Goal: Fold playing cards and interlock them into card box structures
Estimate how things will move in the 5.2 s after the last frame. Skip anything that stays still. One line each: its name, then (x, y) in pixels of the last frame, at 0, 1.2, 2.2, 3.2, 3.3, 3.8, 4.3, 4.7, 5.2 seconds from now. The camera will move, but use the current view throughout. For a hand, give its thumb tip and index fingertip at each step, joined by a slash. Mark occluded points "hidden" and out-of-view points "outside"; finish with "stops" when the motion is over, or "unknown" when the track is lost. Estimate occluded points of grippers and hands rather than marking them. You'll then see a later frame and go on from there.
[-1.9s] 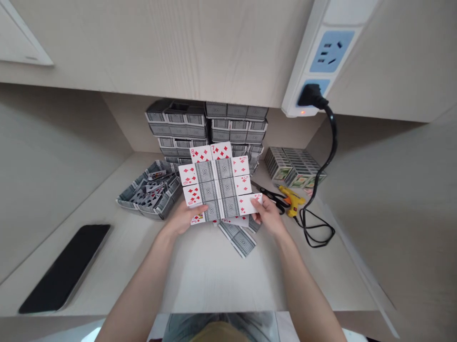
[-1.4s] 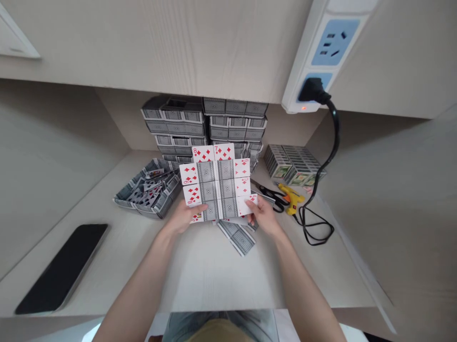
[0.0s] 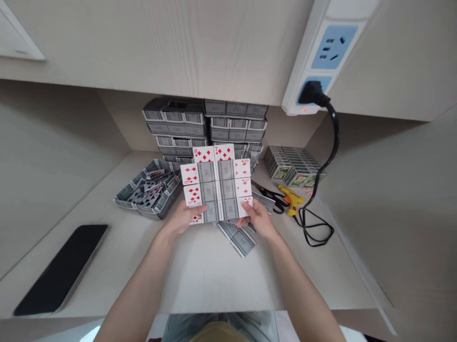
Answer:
woven playing card panel: (217, 186) (207, 177) (206, 177) (209, 180) (209, 178) (212, 182) (214, 182) (205, 177) (209, 179)
four of diamonds card: (245, 206) (237, 173) (238, 176) (242, 186) (242, 186) (245, 188) (247, 189) (240, 181) (243, 184)
three of diamonds card: hidden (229, 209) (237, 207) (238, 214) (238, 213) (240, 216) (242, 215) (238, 207) (240, 208)
left hand: (208, 207)/(209, 196) (205, 196)/(202, 186) (206, 197)/(202, 186) (207, 201)/(202, 189) (207, 201)/(203, 189) (208, 202)/(205, 190) (213, 204)/(208, 190) (206, 199)/(199, 188) (210, 202)/(206, 195)
right hand: (244, 202)/(243, 205) (232, 209)/(231, 212) (238, 207)/(236, 209) (238, 210)/(238, 215) (238, 209)/(236, 214) (240, 206)/(237, 209) (240, 205)/(240, 211) (239, 208)/(235, 206) (238, 207)/(235, 207)

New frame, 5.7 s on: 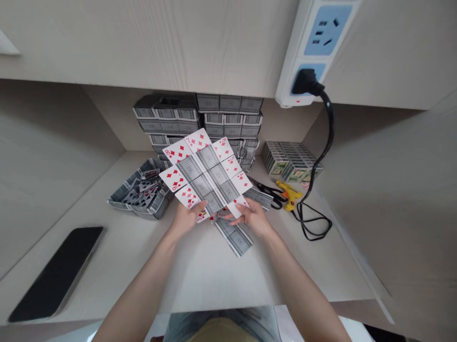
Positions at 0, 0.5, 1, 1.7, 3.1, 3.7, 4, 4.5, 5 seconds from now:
woven playing card panel: (206, 178) (206, 178) (190, 168) (189, 172) (199, 175) (188, 172) (193, 172) (196, 174) (200, 175)
four of diamonds card: (242, 182) (243, 184) (226, 167) (220, 163) (233, 168) (223, 159) (229, 164) (233, 166) (237, 167)
three of diamonds card: (239, 206) (239, 206) (228, 189) (226, 183) (236, 190) (232, 181) (235, 186) (238, 189) (241, 190)
two of diamonds card: hidden hidden (231, 212) (234, 205) (225, 210) (226, 202) (226, 205) (229, 208) (229, 208)
left hand: (208, 201)/(205, 192) (209, 202)/(206, 191) (199, 195)/(192, 183) (196, 193)/(187, 181) (204, 198)/(197, 183) (201, 196)/(193, 182) (204, 197)/(196, 183) (208, 199)/(202, 186) (211, 202)/(208, 190)
right hand: (236, 204)/(232, 203) (236, 204)/(233, 203) (233, 221)/(236, 206) (241, 204)/(243, 206) (226, 211)/(226, 215) (230, 206)/(227, 212) (227, 206)/(230, 220) (228, 206)/(229, 226) (229, 206)/(227, 225)

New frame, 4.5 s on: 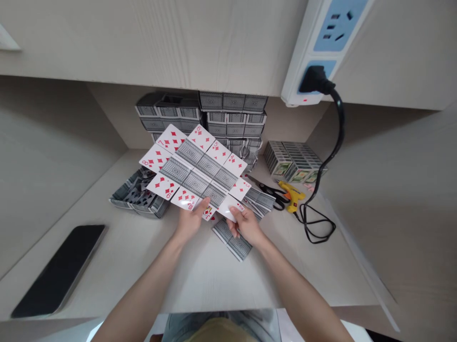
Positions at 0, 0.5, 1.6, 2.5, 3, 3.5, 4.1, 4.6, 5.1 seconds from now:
woven playing card panel: (198, 173) (202, 175) (204, 179) (201, 178) (216, 194) (230, 221) (225, 221) (226, 228) (224, 227)
four of diamonds card: (236, 165) (239, 167) (241, 171) (237, 168) (251, 192) (254, 245) (260, 227) (255, 247) (253, 247)
three of diamonds card: (241, 189) (244, 191) (244, 196) (243, 191) (247, 221) (235, 266) (250, 260) (239, 273) (237, 272)
two of diamonds card: (231, 208) (231, 209) (231, 212) (231, 209) (226, 236) (212, 263) (224, 270) (216, 275) (213, 274)
left hand: (210, 199)/(204, 185) (213, 202)/(210, 190) (200, 194)/(189, 180) (198, 194)/(189, 184) (202, 197)/(199, 188) (216, 209)/(219, 204) (203, 197)/(204, 189) (210, 209)/(212, 205) (206, 206)/(211, 207)
right hand: (230, 207)/(231, 226) (231, 207)/(229, 226) (229, 210)/(224, 226) (232, 207)/(225, 224) (244, 247)/(237, 243) (251, 198)/(246, 196) (263, 191)/(242, 198) (241, 207)/(238, 205) (241, 206)/(237, 207)

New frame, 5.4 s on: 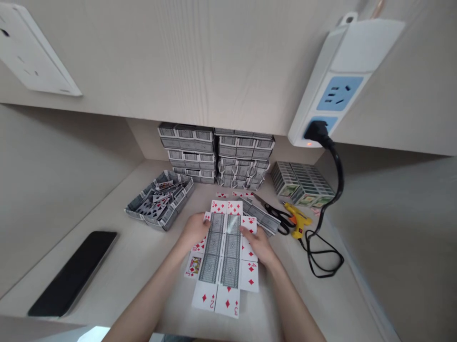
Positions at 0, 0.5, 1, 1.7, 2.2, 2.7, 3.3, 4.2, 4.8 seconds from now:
woven playing card panel: (222, 248) (226, 248) (229, 252) (227, 254) (228, 258) (228, 256) (229, 252) (224, 245) (228, 234)
four of diamonds card: (249, 276) (255, 275) (256, 275) (255, 278) (259, 280) (259, 277) (258, 277) (251, 267) (252, 260)
three of diamonds card: (228, 301) (236, 301) (239, 304) (237, 307) (242, 312) (243, 308) (240, 304) (233, 293) (232, 281)
two of diamonds card: (205, 296) (212, 299) (215, 308) (213, 306) (217, 314) (219, 311) (216, 304) (210, 292) (210, 275)
left hand: (207, 222)/(211, 225) (214, 219)/(215, 223) (213, 238)/(217, 233) (217, 230)/(217, 233) (214, 228)/(216, 229) (215, 221)/(213, 231) (218, 230)/(213, 232) (215, 225)/(208, 228) (215, 227)/(211, 226)
right hand: (242, 228)/(236, 226) (243, 226)/(239, 225) (247, 228)/(243, 226) (246, 231)/(243, 230) (247, 232)/(242, 230) (245, 231)/(240, 228) (245, 229)/(242, 227) (243, 237)/(239, 229) (245, 233)/(243, 226)

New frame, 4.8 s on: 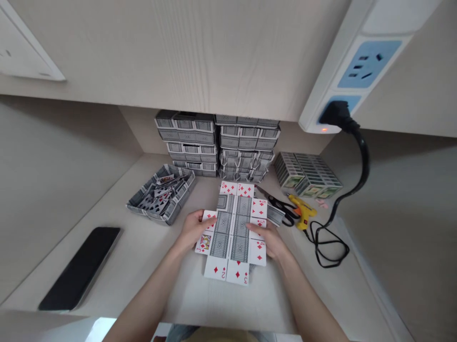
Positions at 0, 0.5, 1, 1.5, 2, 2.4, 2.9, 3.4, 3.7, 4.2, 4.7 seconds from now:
three of diamonds card: (238, 273) (238, 272) (238, 272) (240, 276) (241, 275) (240, 273) (236, 273) (238, 267) (238, 268) (244, 280) (240, 275)
two of diamonds card: (216, 268) (217, 270) (217, 270) (219, 277) (219, 274) (218, 270) (214, 269) (218, 262) (216, 262) (221, 280) (218, 272)
left hand: (219, 220)/(214, 219) (213, 222)/(220, 218) (217, 220)/(223, 223) (221, 228)/(224, 230) (221, 225)/(222, 230) (223, 221)/(223, 227) (218, 216)/(213, 230) (222, 227)/(222, 230) (224, 223)/(221, 229) (226, 233)/(226, 231) (220, 220)/(216, 229)

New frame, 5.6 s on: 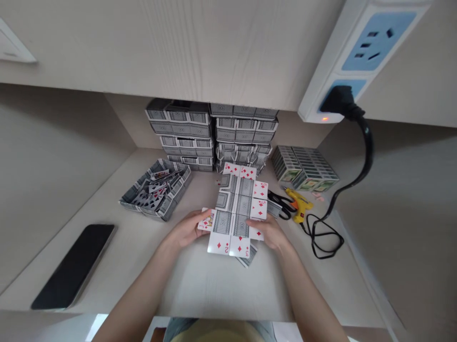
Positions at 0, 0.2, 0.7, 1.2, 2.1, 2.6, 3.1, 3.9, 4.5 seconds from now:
woven playing card panel: (235, 206) (237, 204) (234, 207) (235, 206) (233, 209) (235, 207) (235, 206) (234, 210) (229, 238)
four of diamonds card: (257, 232) (258, 231) (255, 232) (255, 232) (255, 232) (255, 232) (254, 232) (258, 233) (256, 259)
three of diamonds card: (240, 247) (241, 247) (238, 247) (238, 248) (239, 248) (238, 246) (237, 246) (244, 252) (240, 286)
two of diamonds card: (219, 244) (220, 244) (218, 245) (220, 246) (220, 246) (218, 242) (218, 242) (222, 251) (217, 287)
left hand: (212, 213)/(217, 216) (204, 212)/(214, 214) (219, 224)/(228, 223) (217, 222)/(226, 224) (221, 226)/(226, 228) (222, 217)/(222, 225) (220, 215)/(213, 230) (215, 219)/(227, 218) (220, 214)/(221, 220)

